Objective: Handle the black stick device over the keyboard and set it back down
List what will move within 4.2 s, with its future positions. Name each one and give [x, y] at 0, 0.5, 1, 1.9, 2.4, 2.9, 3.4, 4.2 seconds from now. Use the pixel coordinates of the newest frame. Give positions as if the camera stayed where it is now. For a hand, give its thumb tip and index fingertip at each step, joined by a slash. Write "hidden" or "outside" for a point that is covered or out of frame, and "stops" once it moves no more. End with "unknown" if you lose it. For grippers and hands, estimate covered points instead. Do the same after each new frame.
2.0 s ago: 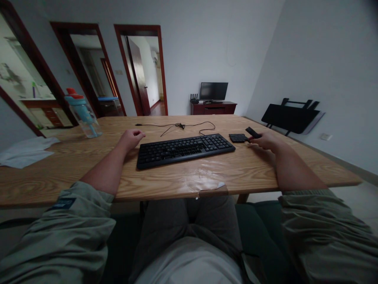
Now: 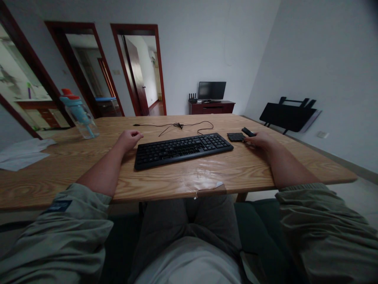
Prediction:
black stick device: [249, 133] [252, 134] [249, 134] [248, 134] [247, 133] [235, 125] [214, 112] [189, 126]
left hand: [143, 136]/[142, 139] [143, 136]/[143, 139] [143, 136]/[143, 139] [143, 135]/[142, 139] [143, 136]/[142, 139] [143, 136]/[143, 139] [154, 136]/[153, 139] [178, 145]/[176, 143]

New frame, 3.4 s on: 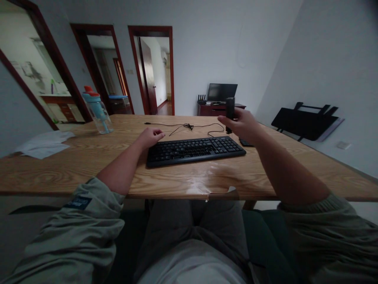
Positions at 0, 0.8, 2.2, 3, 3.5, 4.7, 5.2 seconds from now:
black stick device: [230, 114] [201, 127] [200, 131] [198, 131] stops
left hand: [166, 135]/[164, 138] [190, 145]/[187, 143] [185, 147]/[182, 147] [182, 146]/[183, 146] [187, 143]/[186, 138] [184, 142]/[185, 140] [181, 147]/[182, 146]
right hand: [219, 119]/[222, 121] [194, 127]/[194, 129] [193, 130]/[193, 132] [191, 127]/[194, 136] [190, 124]/[193, 136] [184, 138]/[188, 140] [184, 142]/[188, 143]

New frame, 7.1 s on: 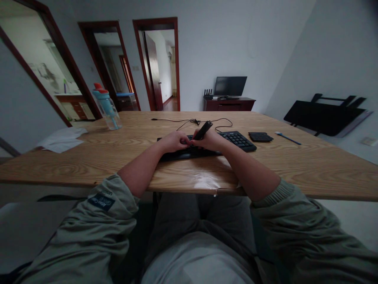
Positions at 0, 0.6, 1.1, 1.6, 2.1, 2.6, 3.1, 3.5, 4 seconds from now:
black stick device: [201, 132] [199, 127] [201, 126] [194, 126] [195, 125] [192, 125] [190, 125] [190, 122] [214, 125]
left hand: [187, 147]/[190, 148] [189, 147]/[187, 148] [169, 127]/[168, 133] [170, 127]/[169, 133] [170, 127]/[169, 133] [173, 130]/[171, 135] [174, 130]/[171, 136] [175, 131]/[173, 136] [185, 148]/[186, 150]
right hand: [190, 143]/[193, 143] [190, 122]/[191, 130] [191, 124]/[194, 129] [185, 125]/[189, 131] [184, 123]/[188, 129] [182, 120]/[188, 130] [180, 122]/[185, 132] [180, 120]/[185, 130] [198, 124]/[200, 136]

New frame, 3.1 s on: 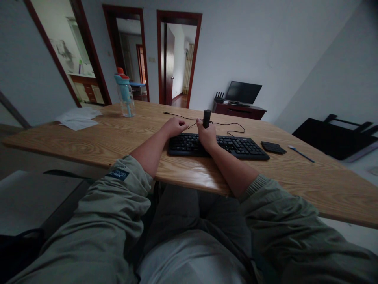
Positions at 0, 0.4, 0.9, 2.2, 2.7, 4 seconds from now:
black stick device: [206, 123] [207, 121] [232, 127] [215, 127] [213, 123] [214, 121]
left hand: [188, 126]/[184, 132] [189, 127]/[185, 132] [197, 146]/[197, 147] [196, 146]/[197, 148] [196, 146]/[197, 148] [192, 138]/[190, 140]
right hand: [197, 119]/[199, 129] [198, 116]/[200, 128] [216, 124]/[214, 136] [206, 133]/[207, 137] [201, 122]/[201, 128] [206, 120]/[205, 126]

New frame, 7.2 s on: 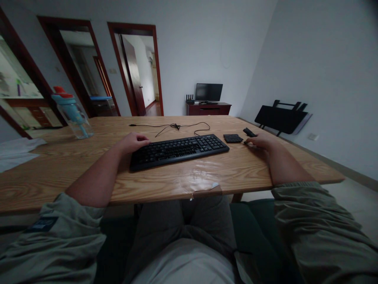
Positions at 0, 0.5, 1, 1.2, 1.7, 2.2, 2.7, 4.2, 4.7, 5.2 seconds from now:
black stick device: [250, 133] [250, 133] [249, 133] [249, 133] [251, 132] [248, 133] [248, 134] [233, 125] [230, 126] [230, 128]

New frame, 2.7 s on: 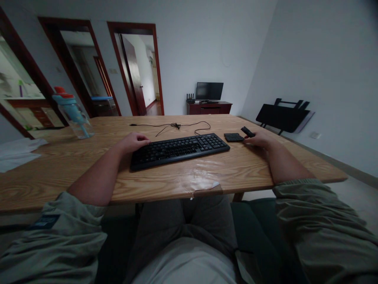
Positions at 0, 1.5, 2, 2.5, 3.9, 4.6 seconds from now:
black stick device: [249, 133] [234, 124] [231, 125] [231, 127] [172, 131] [174, 133]
left hand: [151, 143]/[150, 145] [151, 143]/[149, 145] [152, 143]/[150, 145] [152, 143]/[150, 145] [146, 139]/[143, 148] [165, 153]/[164, 149]
right hand: [243, 142]/[244, 140] [230, 128]/[235, 130] [227, 129]/[231, 132] [227, 130]/[231, 133] [163, 138]/[171, 142] [164, 137]/[171, 142]

